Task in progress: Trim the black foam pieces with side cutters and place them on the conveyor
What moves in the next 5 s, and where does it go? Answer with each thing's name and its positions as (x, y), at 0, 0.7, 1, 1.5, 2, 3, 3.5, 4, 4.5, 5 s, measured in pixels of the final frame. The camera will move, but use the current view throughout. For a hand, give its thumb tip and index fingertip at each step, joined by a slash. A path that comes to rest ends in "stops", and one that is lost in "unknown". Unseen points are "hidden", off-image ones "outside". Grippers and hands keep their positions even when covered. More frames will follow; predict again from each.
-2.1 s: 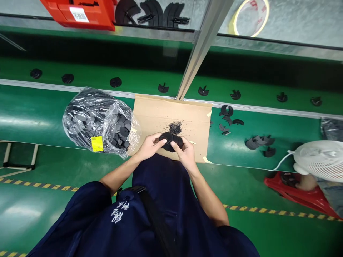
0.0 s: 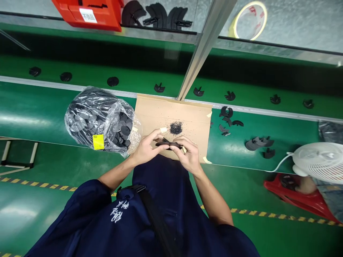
side cutters with cream handles: (184, 149) (184, 149) (184, 149) (184, 149) (184, 149) (184, 144) (190, 148) (183, 150) (180, 149) (183, 134)
left hand: (168, 145)/(169, 132) (172, 148)/(173, 140) (174, 145)/(175, 139) (175, 142)/(174, 138) (172, 143)/(173, 139) (167, 143)/(168, 137) (168, 146)/(171, 139) (167, 149)/(172, 142) (167, 150)/(172, 145) (169, 143)/(168, 140)
right hand: (170, 145)/(170, 146) (172, 146)/(171, 146) (174, 144)/(173, 145) (174, 143)/(175, 145) (172, 144)/(171, 144) (184, 146)/(185, 140) (183, 148)/(181, 139) (176, 154)/(177, 140) (175, 154)/(177, 145) (178, 135)/(180, 135)

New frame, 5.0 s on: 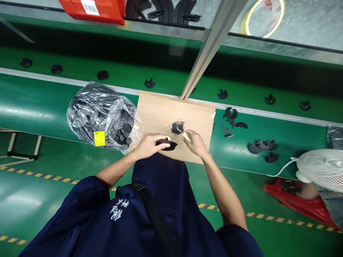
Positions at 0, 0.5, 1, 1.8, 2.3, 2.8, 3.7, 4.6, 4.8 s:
side cutters with cream handles: (185, 134) (186, 147) (183, 154) (183, 158) (186, 157) stops
round black foam piece: (167, 145) (169, 144) (168, 146) (166, 152) (167, 150) (169, 150) (167, 152) (167, 161) (167, 166)
left hand: (170, 143)/(170, 141) (172, 145)/(172, 141) (172, 148)/(176, 142) (173, 153)/(177, 146) (172, 152)/(177, 142) (170, 151)/(176, 145) (171, 154)/(177, 146) (171, 159)/(171, 156) (172, 160)/(173, 160)
right hand: (180, 135)/(182, 135) (175, 146)/(176, 142) (179, 150)/(174, 149) (178, 155)/(173, 153) (177, 155)/(175, 152) (176, 154)/(176, 153) (178, 156)/(174, 154) (173, 161)/(174, 156) (174, 162)/(175, 157)

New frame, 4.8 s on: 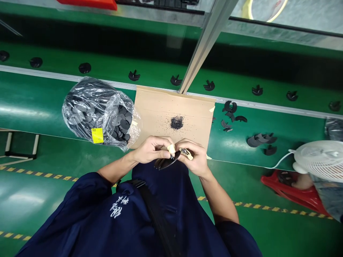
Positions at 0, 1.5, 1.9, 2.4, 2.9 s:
side cutters with cream handles: (186, 153) (185, 146) (184, 146) (183, 147) (193, 138)
round black foam piece: (167, 160) (169, 146) stops
left hand: (171, 155)/(172, 154) (169, 146)/(172, 139) (171, 150)/(172, 141) (170, 152)/(171, 144) (172, 146)/(174, 140)
right hand: (173, 156)/(175, 152) (184, 141)/(179, 139) (183, 142)/(180, 140) (185, 141)/(180, 141) (186, 134)/(185, 134)

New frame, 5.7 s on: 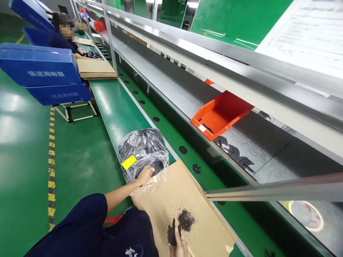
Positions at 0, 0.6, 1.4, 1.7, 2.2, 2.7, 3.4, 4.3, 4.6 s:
black curved piece with stem: (173, 234) outside (188, 232) (186, 244) (184, 243) (184, 242) (183, 239) (189, 254) (187, 254)
flat black foam cover: hidden hidden (178, 220) (178, 221) (175, 227) (175, 225) (176, 229) (178, 249) (176, 250)
right hand: (175, 225)/(174, 223) (173, 245)/(173, 239) (183, 228)/(176, 224) (183, 234)/(177, 229) (179, 236)/(174, 234) (179, 237)/(177, 231) (178, 236)/(176, 235) (179, 250)/(177, 247) (177, 251)/(175, 248)

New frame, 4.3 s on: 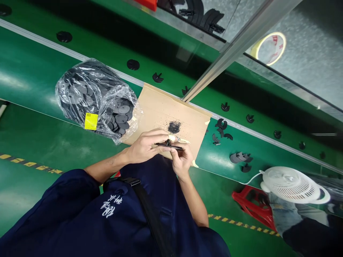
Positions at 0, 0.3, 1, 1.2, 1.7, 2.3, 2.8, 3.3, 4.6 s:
side cutters with cream handles: (183, 141) (183, 141) (183, 141) (181, 143) (183, 141) (181, 151) (181, 151) (181, 153) (177, 155)
black curved piece with stem: (169, 146) (167, 147) (163, 142) (155, 136) (159, 140) (160, 145) (162, 146) (162, 146) (168, 145)
flat black foam cover: (168, 146) (166, 147) (162, 142) (155, 136) (159, 140) (160, 145) (162, 146) (162, 146) (168, 145)
left hand: (172, 148)/(176, 142) (172, 150)/(177, 142) (167, 141)/(170, 136) (161, 132)/(159, 130) (166, 142)/(165, 137) (167, 148)/(166, 143) (170, 150)/(167, 145) (170, 151)/(167, 146) (165, 143)/(173, 143)
right hand: (169, 146)/(169, 145) (169, 147)/(168, 146) (173, 147)/(174, 140) (176, 144)/(184, 139) (181, 145)/(181, 139) (174, 155)/(176, 143) (176, 153)/(177, 142) (176, 152)/(178, 145) (173, 152)/(170, 146)

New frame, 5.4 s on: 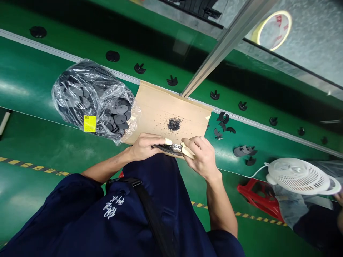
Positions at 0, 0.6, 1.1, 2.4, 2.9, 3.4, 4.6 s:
side cutters with cream handles: (185, 150) (190, 141) (179, 139) (189, 138) stops
black curved piece with stem: (168, 149) (169, 144) (161, 105) (146, 69) stops
black curved piece with stem: (140, 69) (140, 69) (140, 69) (145, 64) (134, 117) hidden hidden
flat black foam cover: (168, 149) (169, 144) (161, 105) (146, 69) stops
left hand: (168, 149)/(173, 143) (167, 143)/(171, 138) (159, 100)/(162, 104) (164, 117)/(165, 118) (123, 105)/(123, 103) (159, 134)/(166, 134) (168, 138)/(168, 135)
right hand: (182, 147)/(179, 141) (186, 138)/(183, 138) (177, 138)/(179, 136) (168, 119)/(166, 119) (164, 134)/(166, 131) (172, 136)/(169, 137) (169, 139)/(170, 139)

